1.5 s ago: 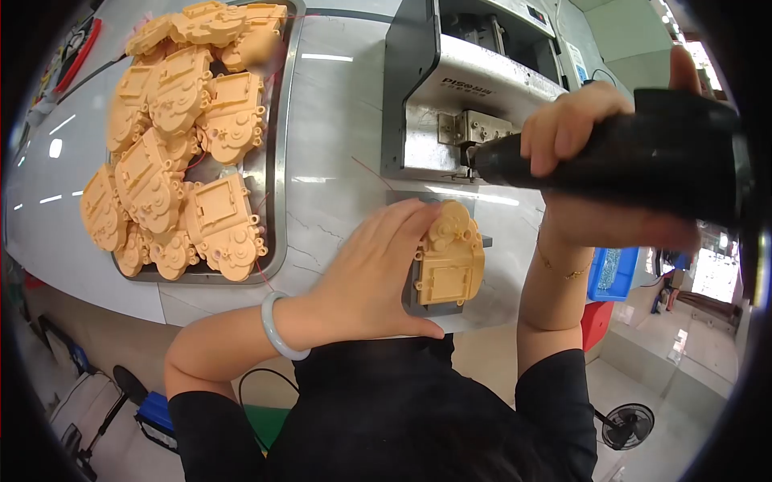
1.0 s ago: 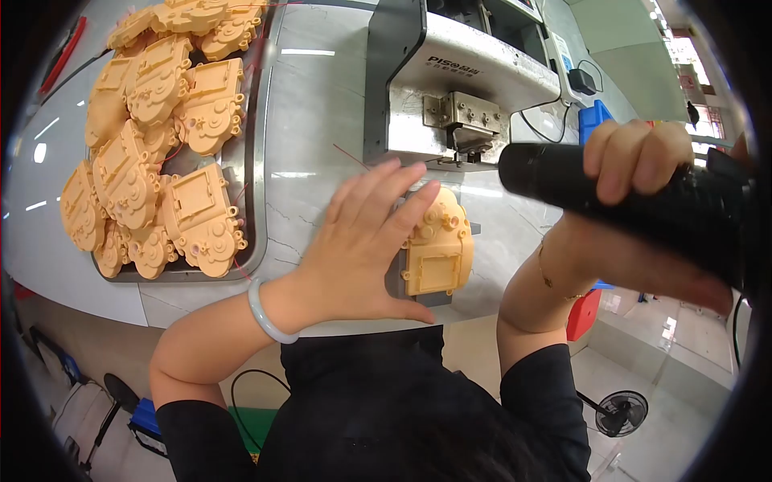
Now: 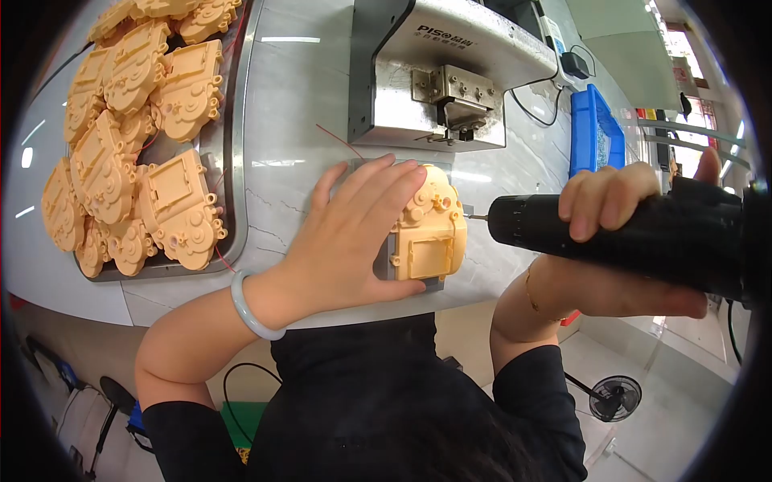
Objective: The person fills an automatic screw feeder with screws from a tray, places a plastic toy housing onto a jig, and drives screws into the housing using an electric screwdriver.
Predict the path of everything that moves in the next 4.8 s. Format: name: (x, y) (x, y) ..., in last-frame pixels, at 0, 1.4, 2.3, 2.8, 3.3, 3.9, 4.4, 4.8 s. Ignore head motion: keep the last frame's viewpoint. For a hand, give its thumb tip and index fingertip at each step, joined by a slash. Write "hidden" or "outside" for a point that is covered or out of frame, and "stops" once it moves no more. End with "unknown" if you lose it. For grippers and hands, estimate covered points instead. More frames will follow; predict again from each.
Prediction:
black electric screwdriver: (627, 235) (596, 256) (580, 219) (581, 177) (741, 245) stops
right hand: (694, 355)/(702, 140) (635, 371)/(650, 194) (513, 145)/(527, 123) (521, 157)/(525, 132) unknown

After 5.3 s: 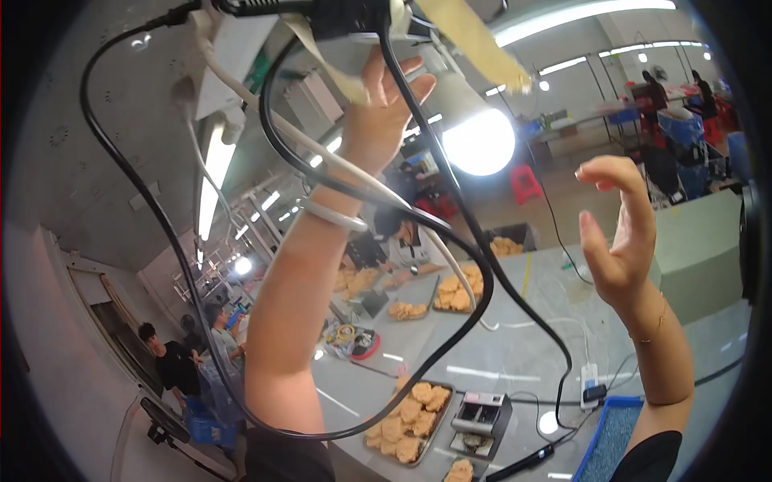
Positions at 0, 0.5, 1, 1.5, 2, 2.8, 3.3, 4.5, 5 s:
black electric screwdriver: (521, 465) (521, 465) (488, 445) (507, 462) (495, 458) (452, 465) (488, 468) hidden hidden
dark blue plastic-lined crate: hidden (329, 465) (329, 465) (329, 465) (329, 465) (329, 465) (345, 470) hidden hidden
left hand: (423, 82)/(402, 51) (396, 395)/(404, 383) outside outside outside outside outside unknown
right hand: (591, 217)/(592, 172) (551, 470)/(560, 467) (529, 461)/(535, 456) (528, 459)/(523, 448) (472, 466)/(499, 433) (479, 455)/(483, 447) (475, 456)/(490, 446) unknown

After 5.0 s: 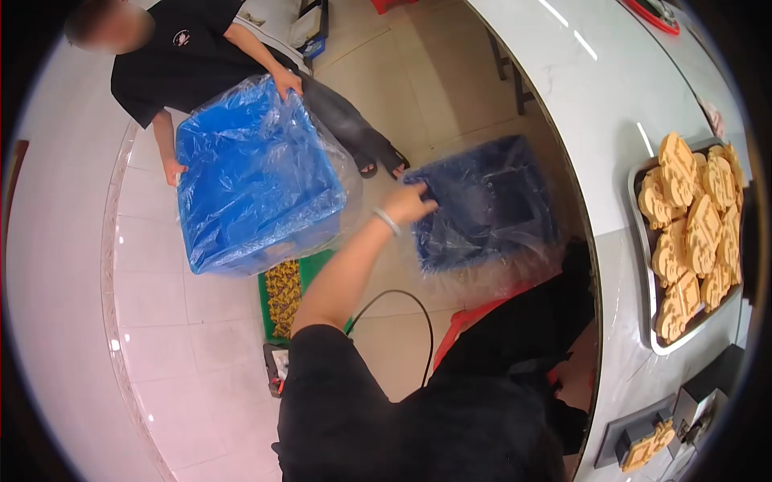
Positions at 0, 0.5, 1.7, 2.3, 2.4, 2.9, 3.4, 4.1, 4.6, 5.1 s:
bright blue plastic-lined crate: (257, 178) hidden (476, 192) (483, 207) (483, 207) (459, 205) (579, 374) stops

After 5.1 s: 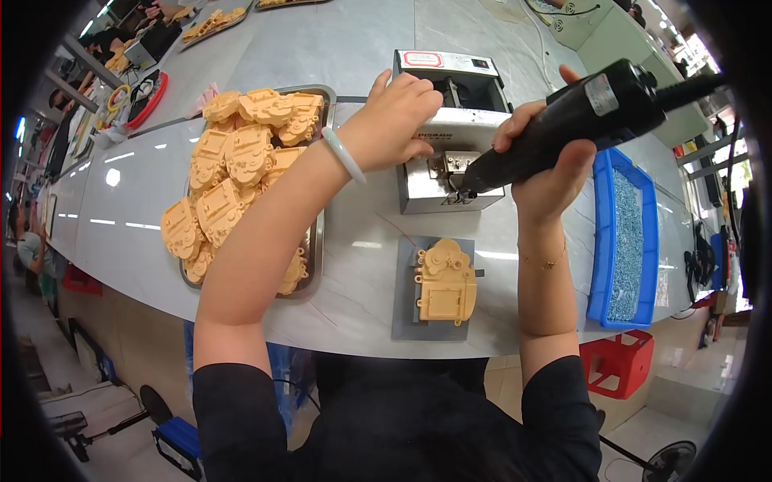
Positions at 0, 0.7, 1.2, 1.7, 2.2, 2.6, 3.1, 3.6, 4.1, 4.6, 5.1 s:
black electric screwdriver: (561, 129) (509, 144) (473, 326) (441, 323) (403, 326) (407, 326) (507, 311) (510, 308) (491, 319) (488, 320) (492, 310)
orange plastic toy housing: (445, 282) (445, 282) (445, 282) (445, 282) (445, 282) (445, 282) (446, 281) (445, 290) (240, 343) (257, 335) (257, 335)
bright blue plastic-lined crate: (275, 383) (275, 383) (275, 383) (275, 383) (275, 383) (275, 383) (275, 383) (275, 383) (275, 383) (236, 362) (237, 375)
left hand: (423, 145)/(425, 113) (413, 282)/(404, 210) (431, 328)/(433, 240) (432, 325)/(429, 242) (435, 319)/(427, 243) (434, 319)/(427, 243) (429, 327)/(431, 231) (420, 347)/(404, 254) (247, 361)/(238, 360) (303, 369)/(295, 355) (275, 372)/(277, 352)
right hand: (599, 157)/(561, 68) (536, 157)/(512, 70) (554, 437)/(540, 242) (506, 432)/(477, 259) (428, 436)/(416, 294) (439, 437)/(423, 276) (493, 316)/(502, 268) (525, 304)/(513, 263) (504, 316)/(494, 267) (504, 316)/(492, 273) (499, 322)/(479, 278)

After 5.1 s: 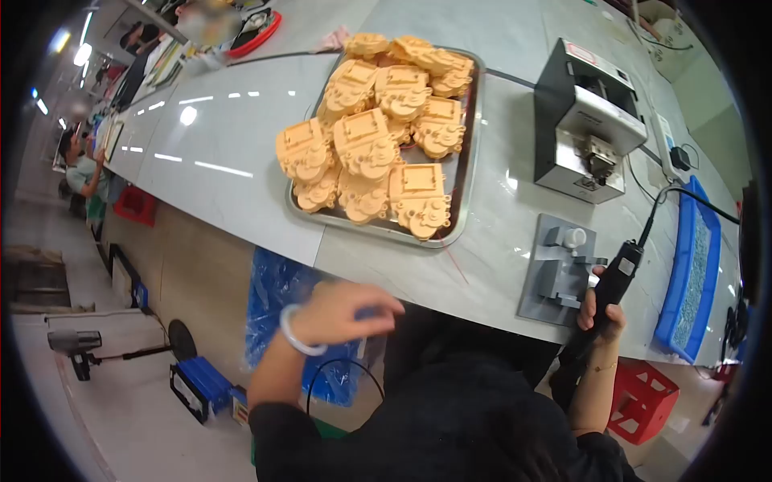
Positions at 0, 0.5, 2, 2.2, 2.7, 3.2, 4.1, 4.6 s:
black electric screwdriver: (607, 295) (636, 268) (629, 254) (629, 254) (629, 254) (629, 254) (629, 254) (632, 247)
orange plastic toy housing: (365, 145) (362, 140) (580, 265) (583, 266) (581, 267) (574, 267) (582, 262) (575, 270)
left hand: (388, 323)/(393, 302) (357, 172)/(395, 132) (565, 304)/(584, 225) (568, 302)/(589, 226) (571, 301)/(594, 228) (563, 301)/(585, 227) (556, 312)/(570, 215) (553, 313)/(578, 215)
right hand: (612, 307)/(596, 265) (653, 250)/(640, 241) (590, 291)/(582, 300) (592, 292)/(582, 308) (598, 287)/(579, 305) (591, 286)/(576, 310) (563, 309)/(601, 268) (630, 252)/(646, 238)

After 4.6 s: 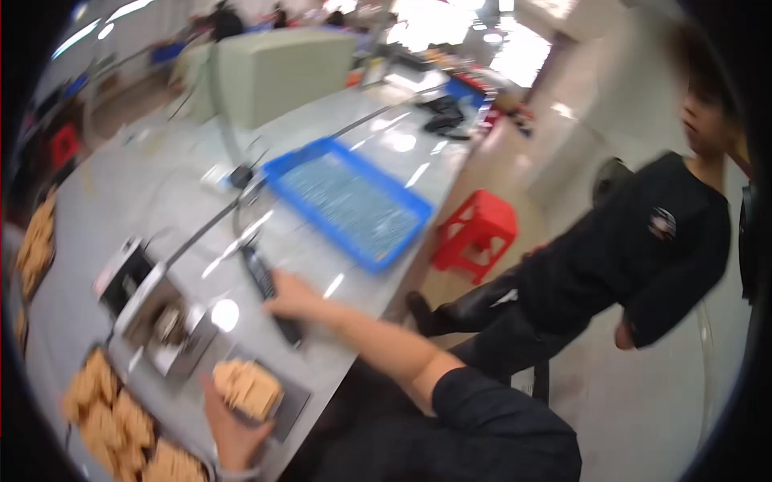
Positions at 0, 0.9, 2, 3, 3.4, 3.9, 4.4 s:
black electric screwdriver: (270, 293) (160, 250) (242, 184) (229, 192) (175, 260) (137, 298) (133, 309)
left hand: (276, 424)/(206, 371) (248, 407)/(191, 373) (121, 307)/(102, 278) (124, 313)/(105, 282) (119, 343)/(90, 333) (271, 417)/(193, 382) (271, 420)/(189, 386)
right hand: (267, 306)/(269, 273) (160, 267)/(145, 210) (260, 149)/(229, 148) (247, 161)/(212, 157) (183, 280)/(157, 214) (145, 329)/(116, 283) (135, 350)/(119, 274)

